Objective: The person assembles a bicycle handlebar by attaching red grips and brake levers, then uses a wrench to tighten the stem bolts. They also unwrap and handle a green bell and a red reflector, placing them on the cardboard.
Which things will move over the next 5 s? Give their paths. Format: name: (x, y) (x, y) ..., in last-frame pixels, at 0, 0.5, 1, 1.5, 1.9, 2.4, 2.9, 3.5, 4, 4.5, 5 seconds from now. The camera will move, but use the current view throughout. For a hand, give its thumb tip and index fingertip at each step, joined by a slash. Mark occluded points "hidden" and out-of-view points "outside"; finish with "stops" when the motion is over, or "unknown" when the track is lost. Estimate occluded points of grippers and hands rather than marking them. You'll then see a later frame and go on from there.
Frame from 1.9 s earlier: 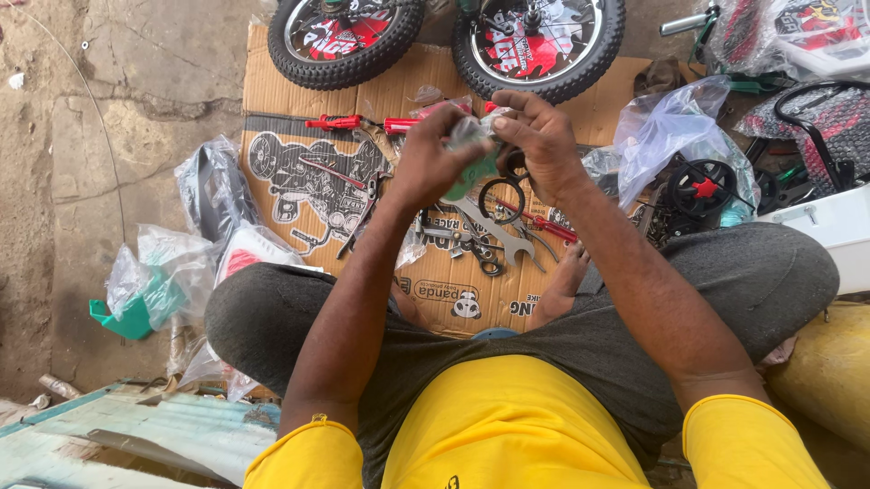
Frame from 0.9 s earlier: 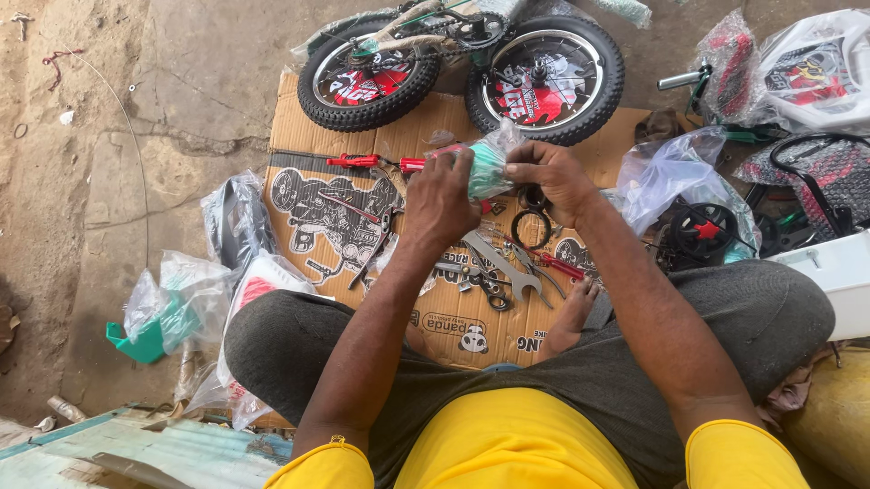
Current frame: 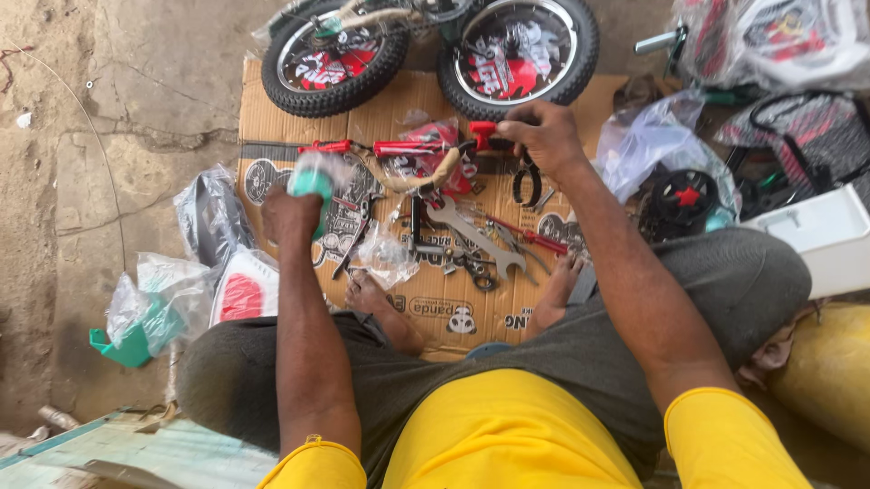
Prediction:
green bottle in clear plastic bag: (313, 187) (463, 129) (710, 139) (736, 103) stops
black ring-shaped bottle holder clamp: (526, 174) (528, 181) (530, 187) (533, 194) (527, 170) (532, 201) (511, 195) (475, 135) (474, 141) (501, 155) (498, 150)
handlebar with red grips and brake levers: (412, 174) (412, 174) (412, 174) (407, 182) (418, 175) (429, 178) (379, 164) (379, 164) (379, 164) (434, 194) (435, 176)
left hand: (313, 202)/(292, 195) (471, 143)/(459, 123) (600, 99)/(594, 69) (411, 203)/(402, 195) (439, 197)/(424, 188) (455, 203)/(446, 203) (493, 191)/(478, 176) (477, 178)/(447, 108) (469, 167)/(439, 119) (451, 217)/(434, 207) (458, 200)/(455, 194)
right hand: (502, 133)/(505, 128) (482, 219)/(480, 205) (500, 214)/(491, 191) (525, 145)/(517, 139) (535, 110)/(505, 136) (501, 159)/(502, 153) (499, 153)/(501, 155) (530, 74)/(483, 82) (485, 109)/(475, 116) (517, 105)/(510, 110) (508, 99)/(501, 103)

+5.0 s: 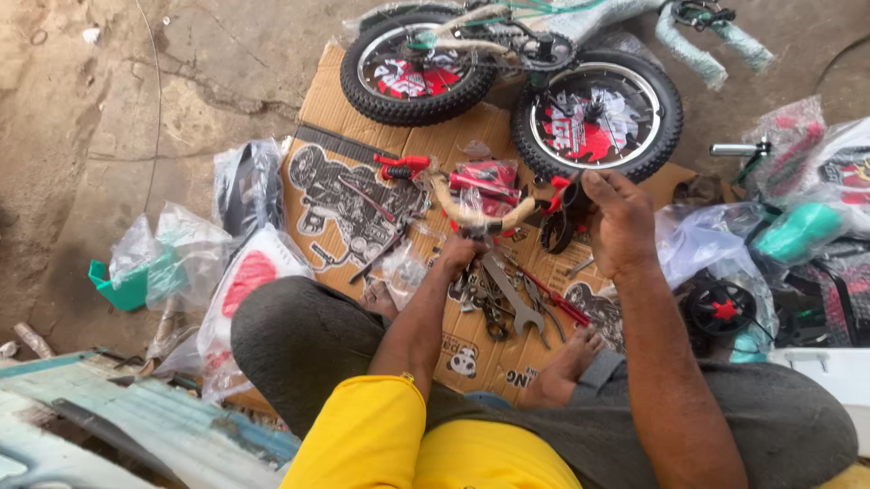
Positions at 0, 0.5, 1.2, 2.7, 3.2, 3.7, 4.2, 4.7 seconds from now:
black ring-shaped bottle holder clamp: (564, 220) (594, 251) (525, 216) (536, 221) (556, 193) (543, 215) (492, 181) (497, 180)
handlebar with red grips and brake levers: (483, 215) (457, 158) (401, 103) (432, 131) (481, 140) (489, 122) (414, 132) (446, 85)
left hand: (496, 242)/(494, 235) (496, 174)/(497, 179) (467, 106)/(469, 108) (497, 120)/(500, 94) (524, 136)/(524, 139) (547, 150)/(528, 149) (481, 136)/(481, 137) (479, 129)/(477, 109)
right hand: (592, 175)/(581, 176) (607, 200)/(597, 205) (510, 198)/(503, 186) (544, 185)/(545, 168) (531, 206)/(559, 180) (566, 203)/(565, 184) (577, 237)/(580, 229) (547, 244)/(550, 240)

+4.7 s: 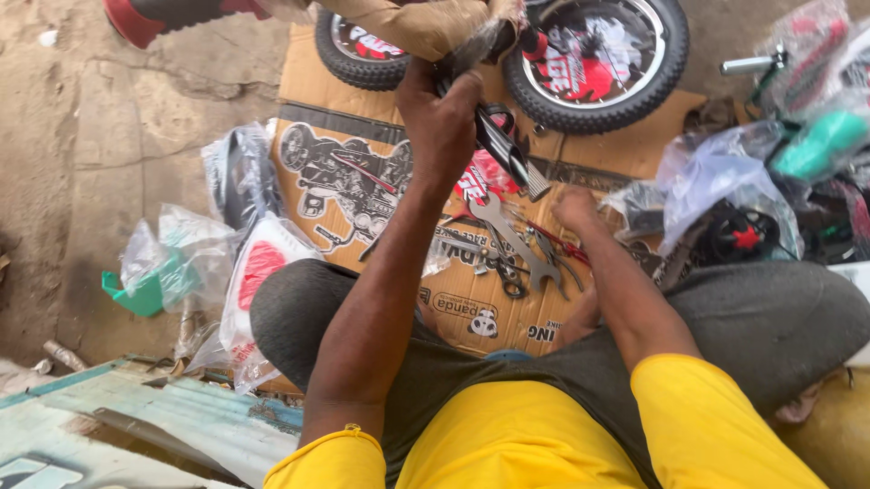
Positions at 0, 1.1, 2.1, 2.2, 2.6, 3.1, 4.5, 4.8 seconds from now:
black ring-shaped bottle holder clamp: (496, 129) hidden hidden hidden hidden hidden (585, 224) (587, 222)
handlebar with red grips and brake levers: (428, 27) (435, 16) (475, 33) (480, 33) (484, 51) (499, 178) (517, 212) (518, 212)
left hand: (470, 75)/(465, 53) (475, 25)/(462, 14) (492, 44)/(476, 40) (489, 46)/(473, 42) (489, 72)/(482, 68) (515, 173)/(504, 169) (588, 227)/(578, 219) (592, 232)/(580, 225)
right hand: (553, 192)/(556, 188) (592, 154)/(583, 138) (573, 119)/(536, 121) (563, 121)/(518, 128) (529, 157)/(515, 132) (532, 192)/(519, 186) (595, 200)/(589, 218) (599, 207)/(587, 196)

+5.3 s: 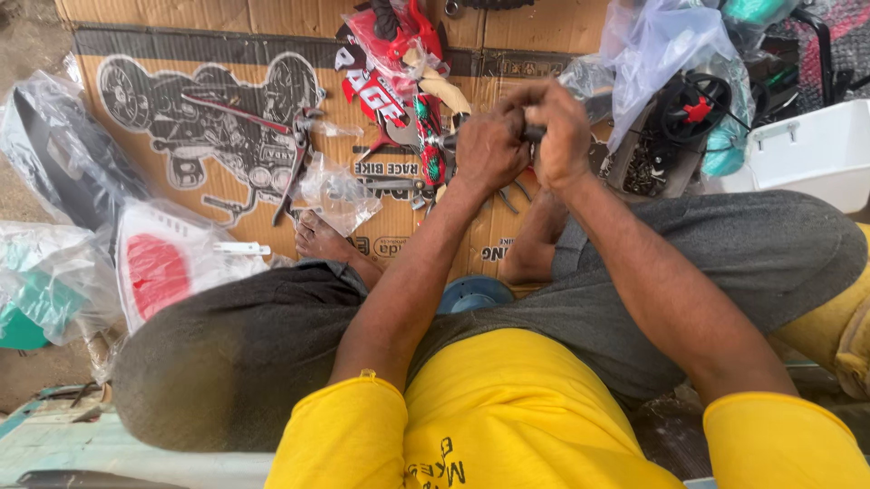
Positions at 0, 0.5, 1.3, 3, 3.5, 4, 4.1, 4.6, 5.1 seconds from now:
black ring-shaped bottle holder clamp: (527, 132) (524, 133) (519, 162) hidden (47, 134) outside outside outside outside
handlebar with red grips and brake levers: (442, 129) (442, 135) (433, 149) hidden (176, 74) (102, 32) outside (48, 14) (54, 124)
left hand: (527, 137)/(521, 123) (520, 146)/(514, 136) (529, 174)/(512, 159) unknown
right hand: (538, 116)/(520, 101) (549, 81)/(517, 100) (503, 129)/(484, 139) (458, 97)/(457, 92) (435, 87)/(435, 82) (351, 141)/(314, 153) (360, 199)/(311, 187) (349, 251)/(285, 220) (323, 268)/(291, 242)

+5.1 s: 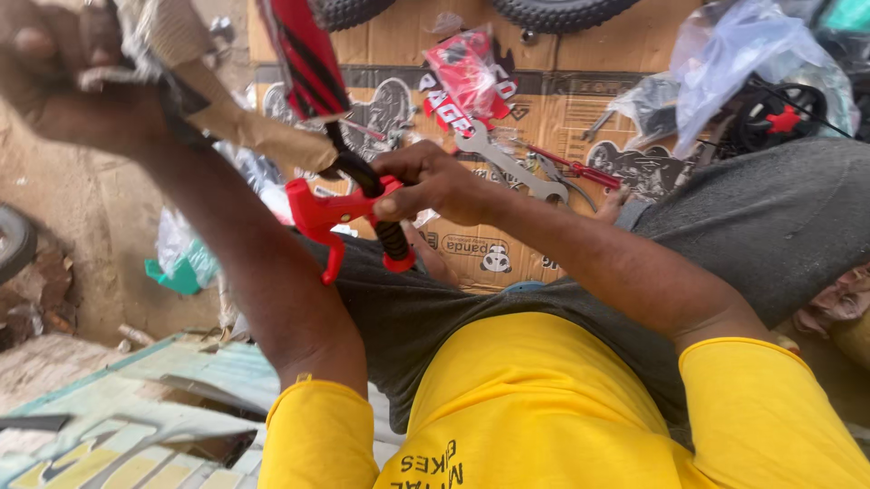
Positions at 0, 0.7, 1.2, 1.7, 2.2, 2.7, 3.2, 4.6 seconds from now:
black ring-shaped bottle holder clamp: (183, 111) (186, 136) hidden hidden hidden hidden hidden hidden
handlebar with red grips and brake levers: (238, 95) (245, 116) (347, 120) (422, 124) (480, 127) (492, 117) (504, 132) (515, 139)
red reflector in plastic bag: (465, 71) (460, 68) (518, 68) (664, 67) (634, 54) stops
left hand: outside/(33, 53) outside/(17, 77) unknown
right hand: (380, 209)/(363, 195) (460, 110)/(480, 68) (547, 68)/(533, 61) (664, 33)/(680, 4) (624, 48)/(642, 49) (556, 75)/(558, 80) (552, 92)/(544, 85) (606, 82)/(590, 91)

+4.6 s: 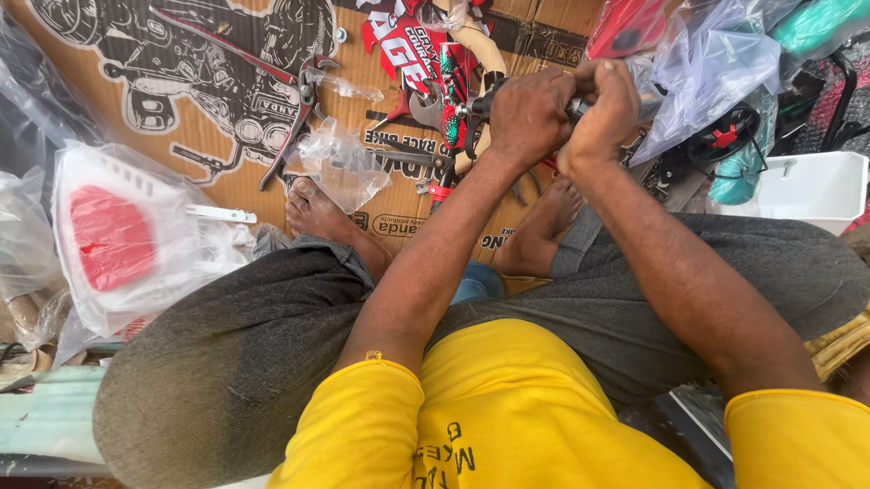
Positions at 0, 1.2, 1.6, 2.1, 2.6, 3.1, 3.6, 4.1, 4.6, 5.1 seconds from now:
handlebar with red grips and brake levers: (473, 98) (475, 101) (476, 100) (479, 96) (478, 99) (477, 88) (476, 85) (474, 87) (473, 79) (474, 71)
left hand: (568, 104)/(569, 94) (571, 128)/(565, 113) (582, 119)/(577, 103) (578, 106)/(575, 100) (581, 111)/(576, 101) (574, 103)/(571, 89) (579, 93)/(568, 81) (568, 87)/(564, 74) (570, 93)/(560, 77) (560, 95)/(568, 76)
right hand: (606, 63)/(583, 67) (557, 59)/(540, 95) (600, 55)/(564, 72) (632, 57)/(581, 54) (604, 56)/(578, 82) (581, 38)/(553, 53) (591, 98)/(589, 78) (570, 101)/(583, 68) (514, 165)/(506, 143) (505, 178)/(518, 125)

